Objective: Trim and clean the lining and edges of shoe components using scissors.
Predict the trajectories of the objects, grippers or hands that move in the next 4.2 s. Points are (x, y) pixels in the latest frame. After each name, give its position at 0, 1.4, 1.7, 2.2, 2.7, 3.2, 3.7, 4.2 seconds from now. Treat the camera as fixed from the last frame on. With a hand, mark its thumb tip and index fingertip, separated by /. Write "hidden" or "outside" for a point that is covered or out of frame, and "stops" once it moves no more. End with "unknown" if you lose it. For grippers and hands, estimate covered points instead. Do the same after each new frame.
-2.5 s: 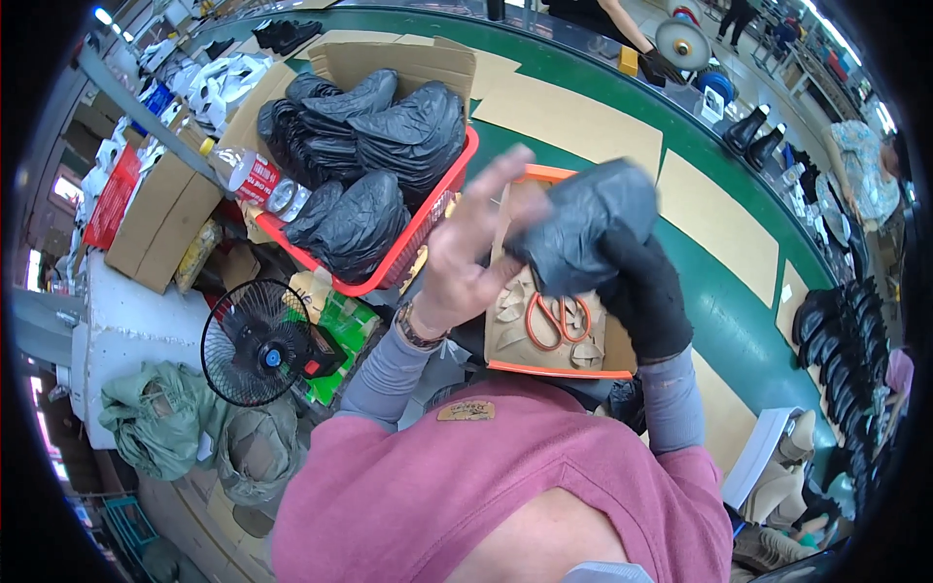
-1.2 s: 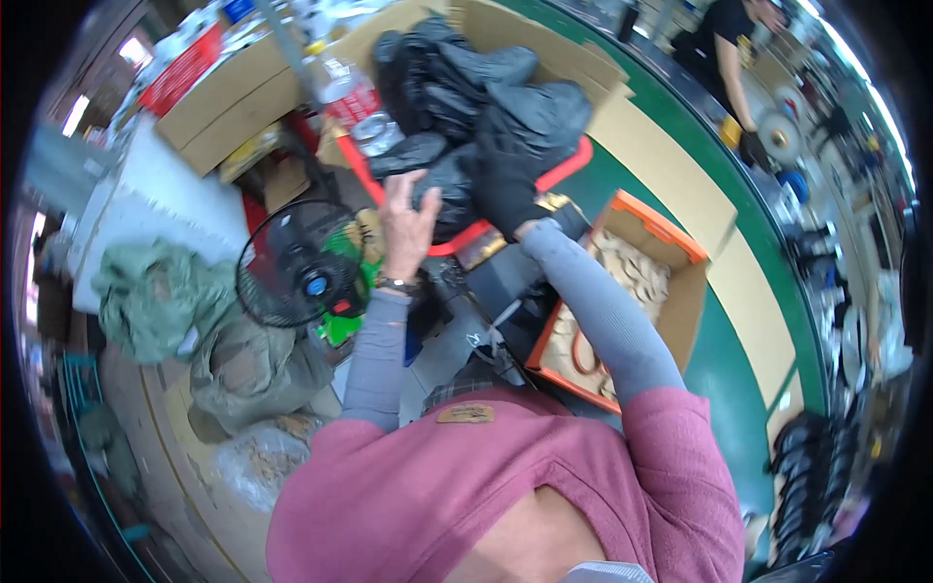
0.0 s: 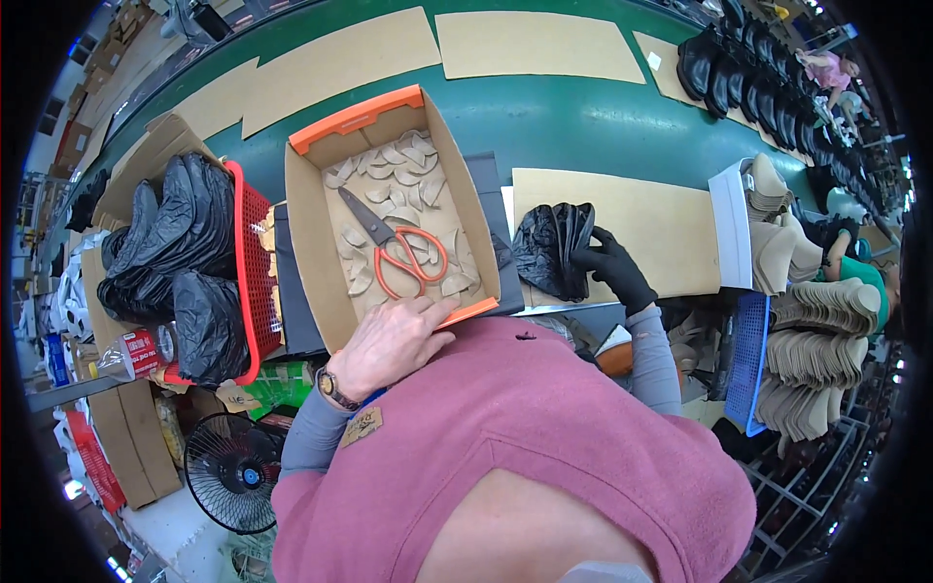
black shoe upper with beige lining: (577, 248) (357, 209) (365, 202) (331, 206) (309, 221) (303, 216) (322, 271) (345, 277)
left hand: (448, 342)/(451, 304) (319, 238)/(310, 235) (303, 245)/(293, 235) (305, 238)/(286, 202) (279, 256)/(256, 213) (260, 273)/(237, 225) (276, 277)/(265, 238) (283, 267)/(276, 248)
right hand: (579, 253)/(587, 232) (386, 205)/(377, 165) (457, 117)/(454, 117) (392, 243)/(342, 226) (369, 224)/(331, 207) (393, 244)/(362, 239) (363, 210)/(354, 165) (383, 230)/(359, 191)

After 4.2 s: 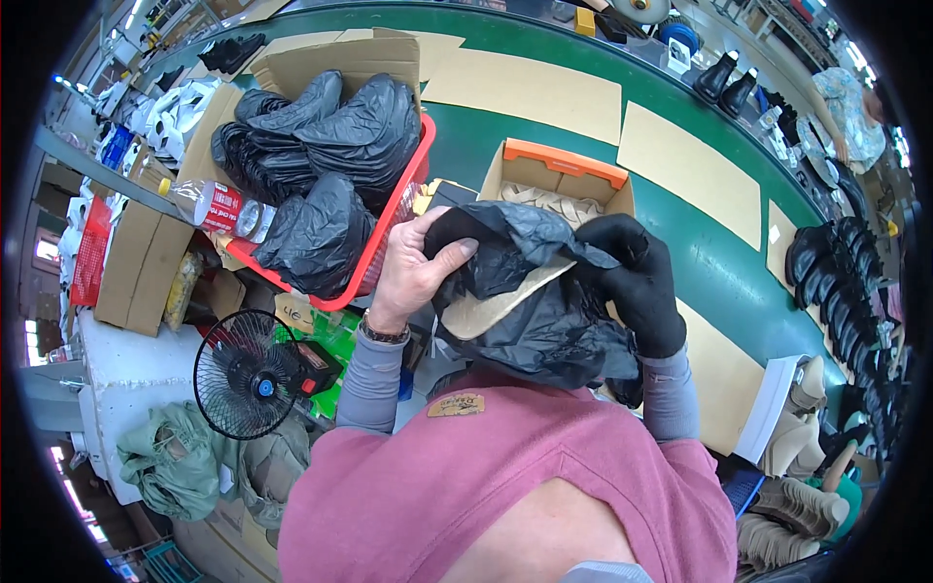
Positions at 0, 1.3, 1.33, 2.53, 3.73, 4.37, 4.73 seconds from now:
black shoe upper with beige lining: (528, 289) (524, 245) (521, 246) (453, 238) (476, 273) (489, 293) (484, 299)
orange-handled scissors: (535, 303) (535, 303) (535, 303) (535, 303) (600, 315) (588, 327) (589, 327)
left hand: (474, 245)/(475, 225) (502, 275)/(513, 205) (505, 276)/(517, 206) (431, 248)/(407, 202) (440, 273)/(452, 239) (445, 291)/(461, 256) (451, 294)/(460, 263)
right hand: (583, 274)/(582, 234) (555, 268)/(577, 228) (551, 273)/(571, 233) (527, 293)/(509, 271) (599, 373)/(602, 341) (598, 391)/(593, 339) (599, 403)/(593, 345)

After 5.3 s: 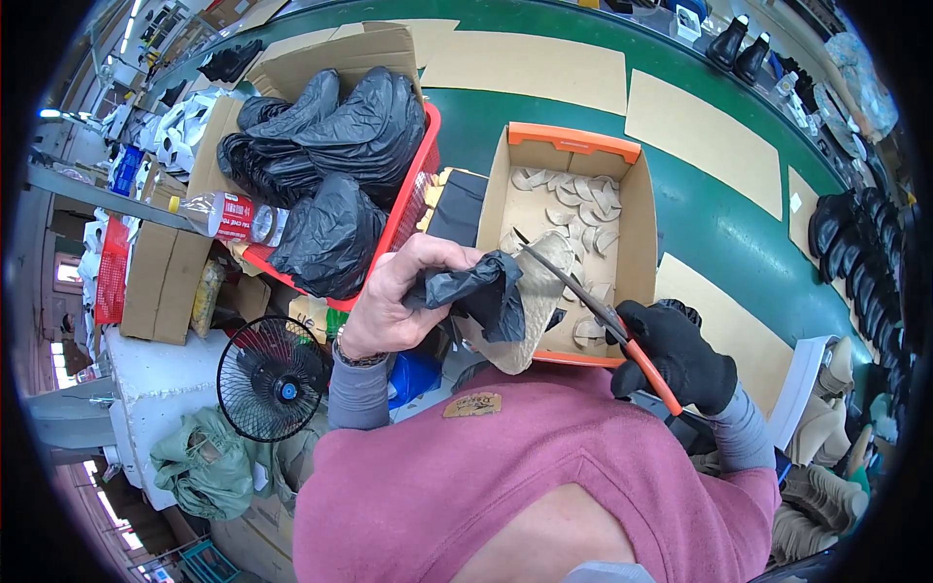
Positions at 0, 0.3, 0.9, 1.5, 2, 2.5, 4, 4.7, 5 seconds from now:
black shoe upper with beige lining: (493, 296) (494, 293) (508, 304) (508, 302) (511, 311) (510, 303) (566, 280) (560, 241) (555, 199)
orange-handled scissors: (606, 319) (603, 321) (608, 324) (604, 321) (601, 325) (600, 311) hidden (571, 301) (571, 301)
left hand: (458, 295)/(463, 263) (462, 298)/(457, 260) (471, 298)/(487, 269) (472, 300)/(478, 267) (477, 308)/(483, 269) (486, 307)/(487, 253) (502, 349)/(544, 325) (483, 277)/(487, 195) (460, 241)/(444, 162)
right hand: (602, 381)/(629, 340) (594, 394)/(626, 350) (610, 409)/(617, 348) (594, 397)/(616, 351) (600, 411)/(609, 354) (583, 391)/(609, 353) (658, 202)/(625, 202) (646, 206)/(643, 158) (841, 417)/(819, 379)

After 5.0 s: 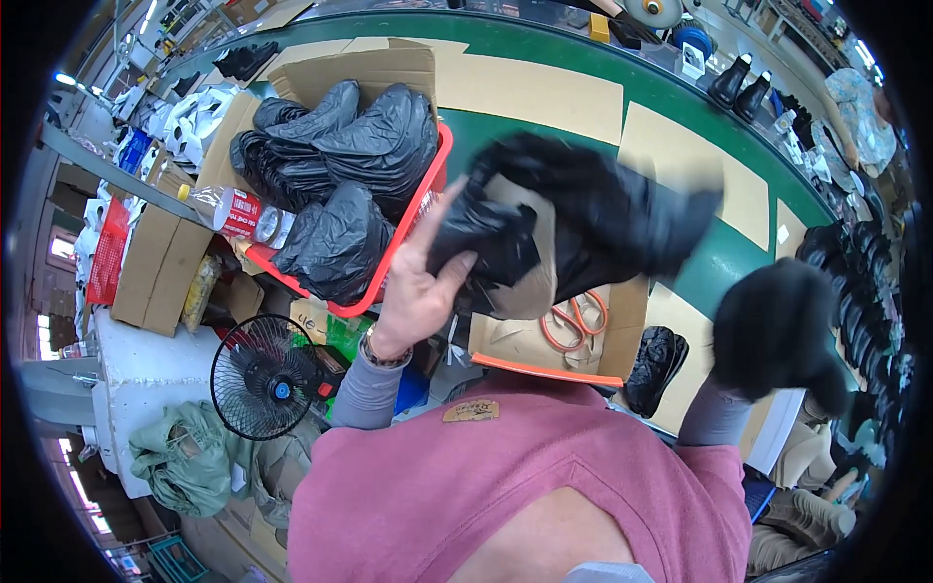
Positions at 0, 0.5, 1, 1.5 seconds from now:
black shoe upper with beige lining: (554, 222) (511, 151) (479, 166) (535, 176)
left hand: (464, 257)/(456, 182) (484, 223)/(437, 160) (458, 214)/(456, 183) (505, 226)/(485, 173)
right hand: (820, 407)/(796, 374) (598, 243)/(547, 187) (540, 325)/(515, 301) (569, 225)/(550, 179)

